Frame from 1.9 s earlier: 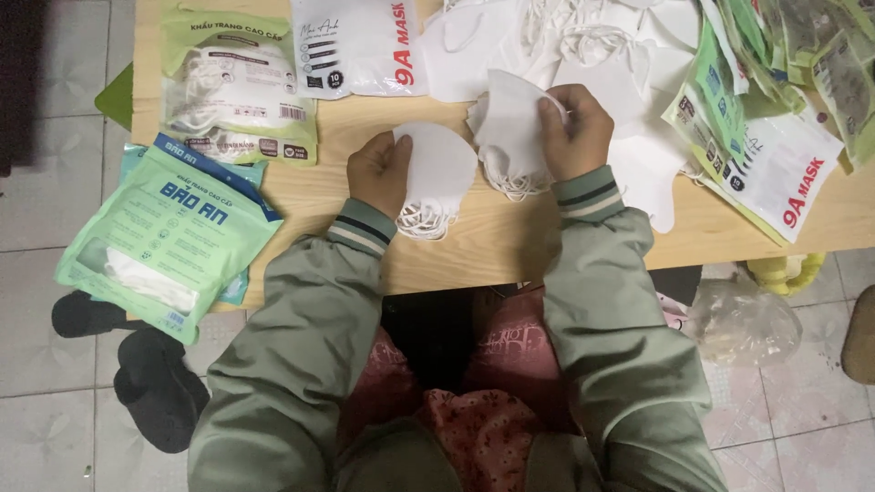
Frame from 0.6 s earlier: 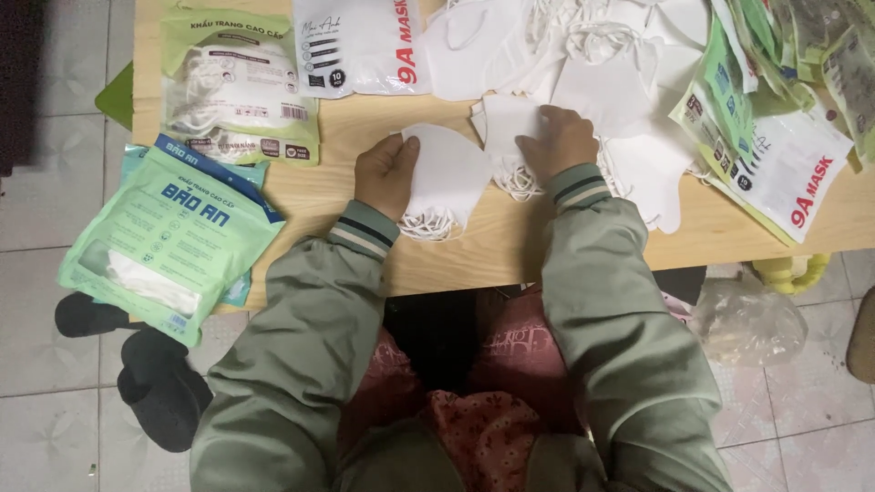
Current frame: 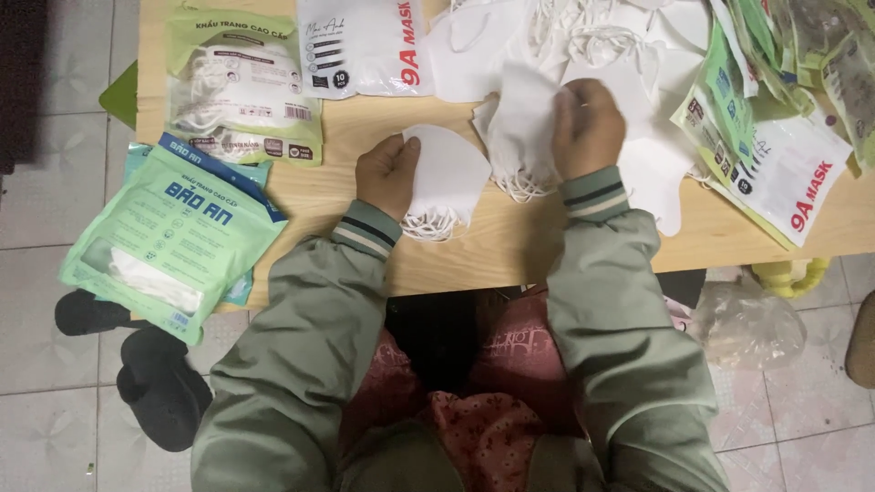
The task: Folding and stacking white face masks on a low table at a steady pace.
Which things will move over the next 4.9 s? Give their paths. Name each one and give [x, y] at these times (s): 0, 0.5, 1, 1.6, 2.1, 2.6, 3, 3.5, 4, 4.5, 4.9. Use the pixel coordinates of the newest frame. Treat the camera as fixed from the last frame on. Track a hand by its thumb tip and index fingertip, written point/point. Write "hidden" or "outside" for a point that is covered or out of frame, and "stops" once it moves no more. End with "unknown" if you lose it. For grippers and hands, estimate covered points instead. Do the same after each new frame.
white folded mask: [528, 116] [448, 164] [447, 167] [449, 169] [447, 167] hidden hidden hidden hidden hidden hidden
white folded mask: hidden [518, 128] [518, 128] [518, 128] [525, 127] [464, 153] [442, 167] [462, 158] [481, 173] [480, 171] hidden
white folded mask: hidden hidden hidden hidden hidden [523, 123] [523, 123] [523, 123] [523, 123] [515, 81] [435, 139]
left hand: [412, 142]/[419, 162] [406, 142]/[415, 144] [408, 148]/[416, 155] [404, 148]/[409, 148] [403, 147]/[410, 151] [400, 143]/[405, 146] [408, 144]/[415, 151] [413, 136]/[410, 153] [419, 140]/[417, 140] [420, 141]/[420, 143] [433, 138]/[427, 130]
right hand: [567, 91]/[567, 92] [477, 145]/[474, 142] [511, 115]/[511, 110] [518, 144]/[553, 98] [538, 121]/[549, 106] [474, 153]/[484, 140] [443, 166]/[457, 152] [504, 136]/[529, 118] [519, 134]/[513, 124] [532, 86]/[523, 78] [457, 123]/[454, 117]

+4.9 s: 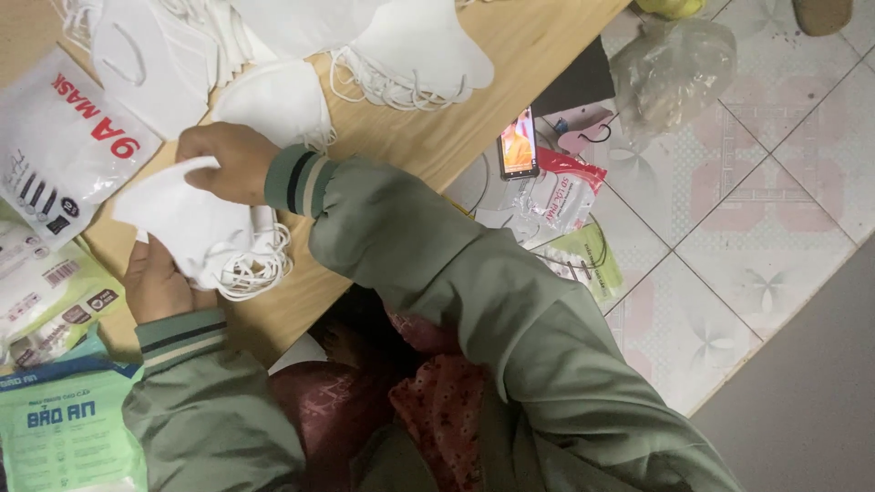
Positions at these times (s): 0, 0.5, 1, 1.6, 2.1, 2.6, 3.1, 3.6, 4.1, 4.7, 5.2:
thick stack of white masks: [216, 243] [209, 243] [216, 239] [223, 242] [224, 242] [227, 241] [210, 256] [206, 247] [228, 237] [235, 232] [237, 232]
white folded mask: [180, 209] [199, 235] [208, 230] [218, 232] [218, 233] [222, 230] hidden hidden hidden hidden hidden
white folded mask: [273, 101] [273, 101] [273, 101] [273, 101] [273, 101] [130, 125] [174, 250] [174, 249] [214, 223] [219, 214] [203, 224]
white folded mask: hidden hidden hidden hidden hidden [269, 106] [269, 106] [269, 106] [269, 106] [252, 109] [211, 113]
left hand: [160, 223]/[164, 208] [153, 230]/[164, 237] [167, 241]/[92, 218] [178, 236]/[171, 221] [178, 234]/[172, 219] [174, 233]/[174, 219] [89, 237]/[156, 230] [135, 236]/[149, 226] [174, 222]/[176, 212] [198, 224]/[123, 210] [186, 227]/[174, 212]
right hand: [188, 174]/[182, 169] [188, 209]/[191, 199] [258, 131]/[243, 78] [252, 135]/[260, 100] [256, 132]/[261, 83] [186, 125]/[166, 117] [186, 223]/[175, 202] [240, 125]/[232, 72] [267, 126]/[277, 42] [306, 96]/[280, 84] [260, 56]/[257, 57]

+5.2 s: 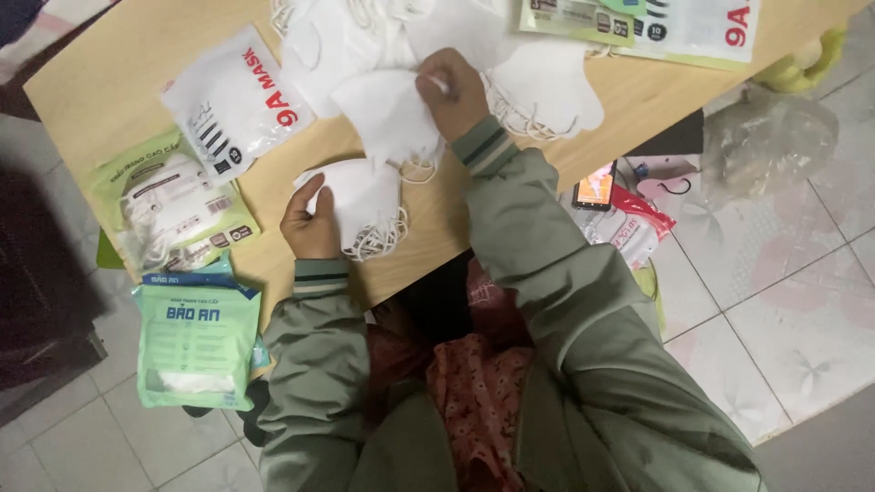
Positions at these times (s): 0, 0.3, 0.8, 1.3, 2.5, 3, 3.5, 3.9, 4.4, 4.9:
white folded mask: [388, 115] [351, 183] [358, 197] [359, 202] hidden hidden hidden hidden hidden hidden
white folded mask with valve: hidden [410, 105] [410, 105] [416, 115] [368, 201] [354, 199] [343, 209] hidden hidden hidden
white folded mask: hidden hidden hidden hidden [395, 109] [395, 109] [386, 114] [355, 160] [345, 200] [354, 201]
left hand: [324, 190]/[318, 176] [301, 177]/[315, 178] [318, 191]/[316, 185] [323, 193]/[319, 188] [317, 189]/[320, 188] [315, 189]/[309, 226] [313, 192]/[320, 193] [317, 188]/[321, 188] [311, 182]/[321, 183] [319, 192]/[321, 185]
right hand: [423, 74]/[423, 75] [368, 138]/[367, 129] [399, 120]/[414, 90] [419, 118]/[426, 101] [393, 124]/[398, 98] [405, 119]/[412, 101] [415, 105]/[411, 111] [386, 139]/[376, 133] [355, 189]/[352, 185] [430, 124]/[422, 106]

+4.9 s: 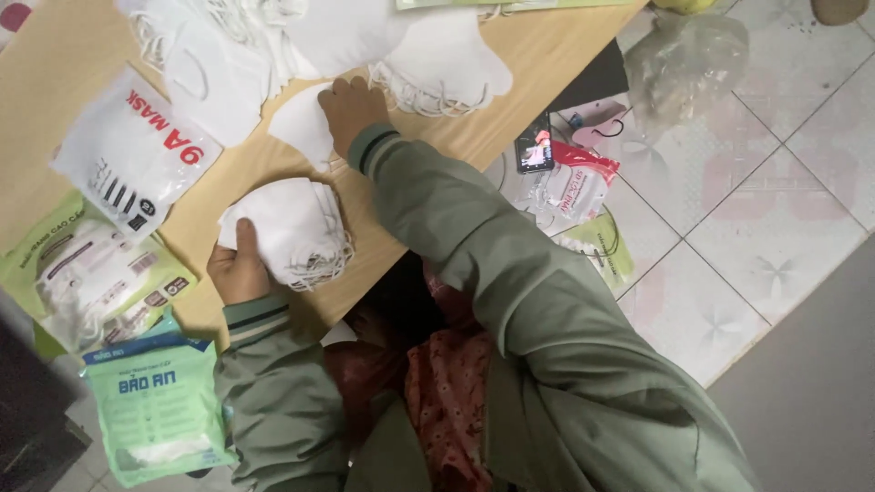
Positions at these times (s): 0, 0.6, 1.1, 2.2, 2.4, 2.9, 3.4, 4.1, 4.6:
thick stack of white masks: [290, 230] [291, 231] [286, 234] [201, 247] [200, 246] [214, 237] [266, 225] [263, 226] [250, 247]
white folded mask: [306, 123] [269, 136] [252, 232] hidden hidden hidden hidden hidden hidden
small stack of white masks: hidden hidden hidden [241, 245] [253, 234] [277, 171] [306, 103] stops
white folded mask: hidden hidden hidden hidden hidden hidden [279, 100] [253, 215] hidden
left hand: [242, 221]/[244, 214] [246, 219]/[246, 212] [232, 210]/[245, 209] [147, 244]/[173, 222] [150, 239]/[188, 208] [179, 224]/[204, 199] [231, 219]/[225, 215] [231, 218]/[220, 217] [224, 239]/[191, 218]
right hand: [346, 123]/[333, 107] [303, 130]/[301, 128] [289, 208]/[280, 200] [290, 231]/[270, 194] [294, 231]/[271, 192] [308, 175]/[279, 131] [321, 87]/[315, 88] [281, 165]/[253, 147] [276, 207]/[236, 200]

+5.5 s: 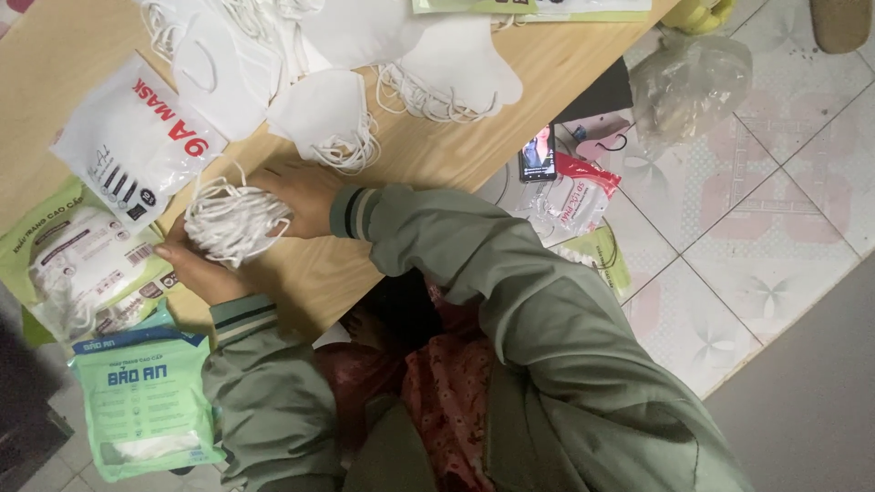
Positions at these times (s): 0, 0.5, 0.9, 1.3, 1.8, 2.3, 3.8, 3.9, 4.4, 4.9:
thick stack of white masks: [235, 221] [238, 224] [248, 229] [247, 227] [249, 223] [254, 222] [263, 235] [261, 233] [240, 246] [249, 239]
left hand: [157, 240]/[189, 202] [146, 262]/[157, 214] [166, 240]/[200, 220] [175, 250]/[199, 202] [183, 240]/[206, 200] [225, 232]/[216, 203] [212, 214]/[223, 225] [207, 220]/[221, 229] [205, 222]/[220, 215] [197, 233]/[213, 213]
right hand: [266, 231]/[239, 183] [262, 238]/[233, 188] [270, 228]/[250, 190] [255, 241]/[238, 188] [262, 233]/[248, 196] [263, 238]/[261, 203] [254, 234]/[236, 206] [245, 228]/[243, 211] [240, 211]/[231, 192] [250, 213]/[218, 163]

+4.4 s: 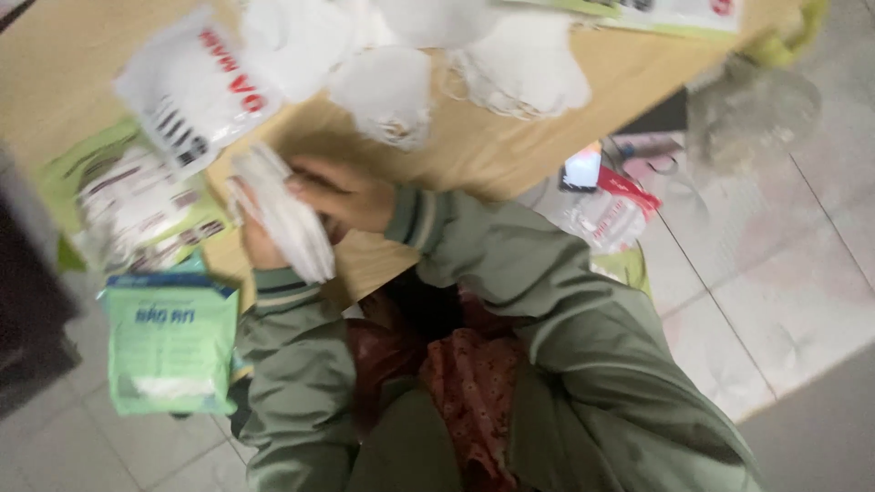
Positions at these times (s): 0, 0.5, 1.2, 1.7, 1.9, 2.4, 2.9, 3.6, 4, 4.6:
left hand: [254, 183]/[267, 178] [245, 193]/[260, 175] [241, 183]/[269, 165] [239, 182]/[272, 163] [233, 185]/[265, 166] [238, 180]/[268, 166] [225, 184]/[257, 165] [213, 172]/[253, 164] [214, 178]/[250, 164] [218, 181]/[251, 169]
right hand: [293, 178]/[284, 158] [304, 182]/[282, 128] [299, 196]/[286, 176] [306, 181]/[289, 178] [300, 193]/[286, 176] [306, 187]/[289, 174] [295, 209]/[272, 162] [304, 185]/[287, 168] [305, 181]/[287, 167] [297, 193]/[282, 164]

